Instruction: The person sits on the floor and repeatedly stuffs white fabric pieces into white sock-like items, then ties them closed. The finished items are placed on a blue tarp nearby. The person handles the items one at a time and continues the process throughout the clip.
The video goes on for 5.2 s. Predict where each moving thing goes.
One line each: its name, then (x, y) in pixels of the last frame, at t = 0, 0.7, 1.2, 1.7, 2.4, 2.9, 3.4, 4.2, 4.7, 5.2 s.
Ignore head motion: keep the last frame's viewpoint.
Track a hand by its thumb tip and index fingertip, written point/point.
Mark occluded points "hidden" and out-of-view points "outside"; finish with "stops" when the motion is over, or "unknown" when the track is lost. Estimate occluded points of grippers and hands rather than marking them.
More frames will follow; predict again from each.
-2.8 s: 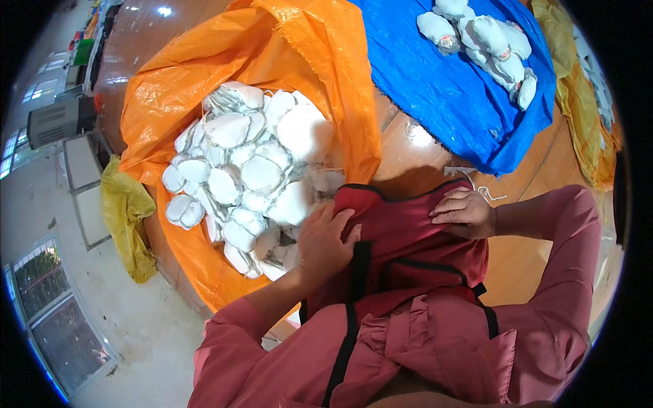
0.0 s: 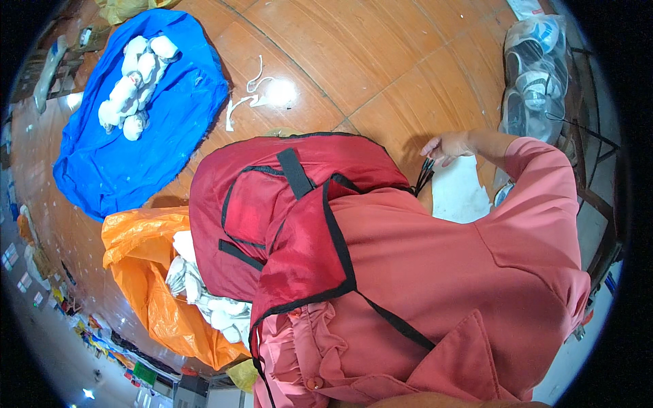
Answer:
white plush toy shell: (238, 265) (238, 265) (238, 265) (238, 265) (234, 261) (231, 259) (193, 324) (198, 285) (202, 298) (202, 316)
right hand: (432, 160)/(422, 154) (421, 140)/(417, 142) (183, 170)/(177, 173) (207, 191)/(201, 199) (208, 199)/(204, 205) (209, 202)/(205, 208) (199, 201)/(192, 203) (211, 235)/(192, 219) (171, 232)/(170, 227) (186, 265)/(184, 260)

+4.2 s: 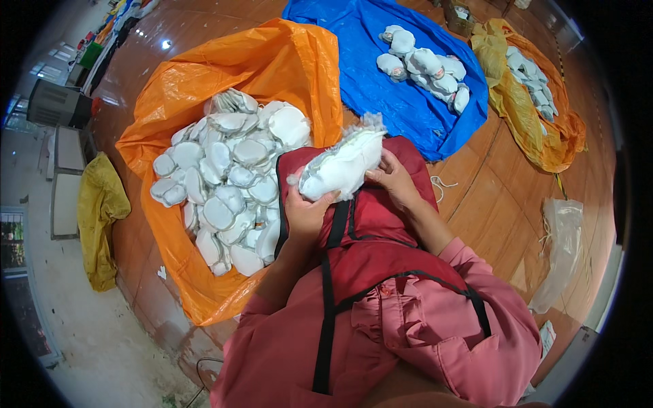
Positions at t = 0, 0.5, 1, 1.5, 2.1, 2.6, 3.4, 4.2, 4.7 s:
white plush toy shell: (342, 163) (333, 167) (326, 171) (314, 164) (311, 173) (309, 178) (317, 174) (327, 173) (319, 173)
left hand: (338, 191)/(312, 166) (326, 192)/(303, 167) (310, 193)/(311, 171) (317, 183)/(314, 164) (315, 206)/(321, 193) (290, 191)/(284, 184) (302, 181)/(293, 177) (314, 188)/(300, 184) (314, 183)/(301, 185)
right hand: (368, 172)/(369, 148) (379, 133)/(368, 126) (355, 149)/(351, 144) (345, 167)/(340, 153) (317, 173)/(315, 170) (319, 179)/(314, 177) (322, 202)/(319, 195) (323, 220)/(325, 208) (326, 200)/(325, 196)

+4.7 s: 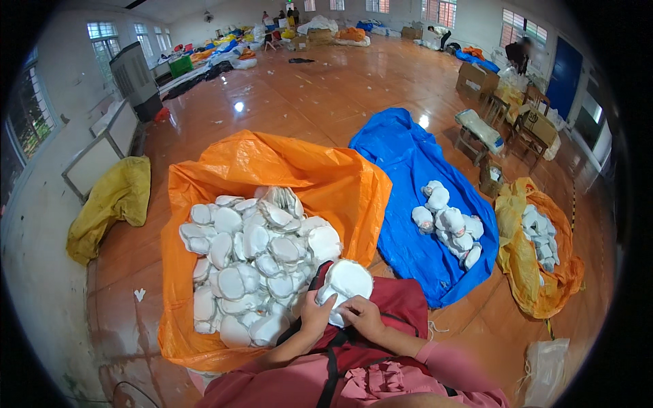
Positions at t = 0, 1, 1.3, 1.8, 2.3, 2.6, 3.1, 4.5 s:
white plush toy shell: (345, 289) (348, 273) (350, 268) (353, 269) (360, 272) (375, 284) (375, 293) (378, 300)
left hand: (335, 296)/(321, 293) (336, 292)/(326, 273) (334, 292)/(340, 278) (334, 295)/(347, 283) (356, 315)/(370, 310) (353, 296)/(354, 285) (368, 299)/(370, 292) (370, 327)/(377, 291)
right hand: (341, 311)/(341, 308) (371, 284)/(380, 257) (371, 272)/(375, 252) (370, 278)/(375, 254) (389, 271)/(386, 258) (390, 274)/(381, 266) (383, 277)/(371, 271) (379, 281)/(362, 281)

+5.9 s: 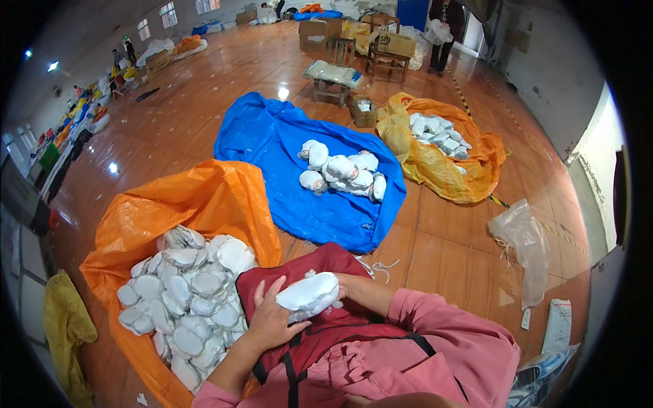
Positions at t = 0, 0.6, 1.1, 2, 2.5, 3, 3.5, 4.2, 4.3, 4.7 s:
white plush toy shell: (308, 295) (321, 292) (308, 315) (289, 334) (291, 334) (289, 340) (292, 342) (295, 342) (297, 344) (291, 346)
left hand: (310, 325)/(303, 299) (328, 323)/(316, 281) (309, 339)/(302, 305) (290, 351)/(294, 336) (288, 352)/(293, 337) (286, 357)/(286, 339) (289, 361)/(290, 342) (283, 355)/(295, 347) (286, 358)/(295, 351) (283, 361)/(291, 358)
right hand: (307, 279)/(297, 294) (303, 296)/(285, 292) (299, 311)/(288, 313) (267, 315)/(258, 321) (263, 316)/(252, 321) (263, 329)/(254, 336) (266, 332)/(258, 339) (277, 324)/(273, 340) (278, 327)/(277, 343) (274, 336)/(272, 347)

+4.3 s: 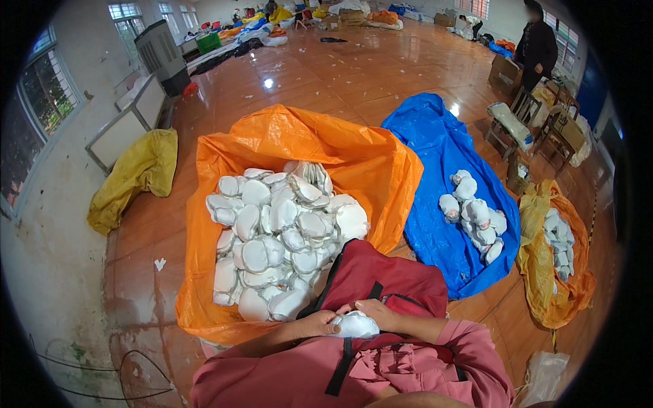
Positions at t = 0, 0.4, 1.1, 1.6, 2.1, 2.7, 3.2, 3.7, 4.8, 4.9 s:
white plush toy shell: (354, 325) (351, 324) (356, 294) (354, 317) (348, 329) (354, 308) (347, 309) (351, 319) (354, 311) (348, 311)
left hand: (338, 330)/(344, 330) (335, 331)/(336, 332) (337, 291)/(346, 274) (329, 304)/(352, 298) (337, 321)/(357, 316) (351, 306)/(354, 292) (347, 300)/(350, 294) (342, 324)/(350, 307) (338, 321)/(340, 301) (336, 320)/(336, 301)
right hand: (355, 301)/(339, 313) (349, 306)/(335, 313) (376, 266)/(358, 256) (375, 294)/(360, 277) (355, 312)/(338, 301) (361, 310)/(349, 284) (353, 306)/(344, 287) (359, 322)/(349, 305) (368, 313)/(359, 290) (365, 330)/(355, 299)

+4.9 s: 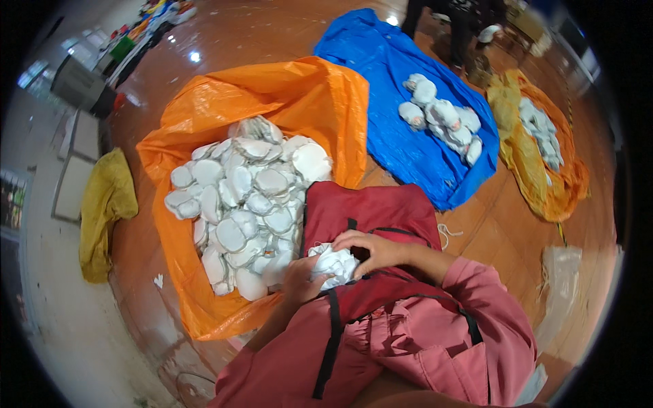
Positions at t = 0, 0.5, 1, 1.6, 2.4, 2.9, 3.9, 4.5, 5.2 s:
white plush toy shell: (334, 265) (332, 259) (339, 252) (330, 245) (334, 250) (339, 253) (340, 259) (330, 255) (323, 262)
left hand: (327, 276)/(318, 257) (325, 255)/(316, 238) (344, 277)/(328, 240) (341, 254)/(319, 226) (334, 254)/(318, 225) (338, 258)/(327, 229) (342, 263)/(331, 245) (328, 257)/(324, 240) (311, 250)/(310, 245)
right hand: (357, 281)/(335, 251) (342, 258)/(334, 237) (344, 250)/(330, 236) (339, 240)/(328, 229) (339, 215)/(325, 205) (336, 222)/(319, 218) (352, 268)/(337, 229) (326, 266)/(318, 230) (326, 275)/(314, 238)

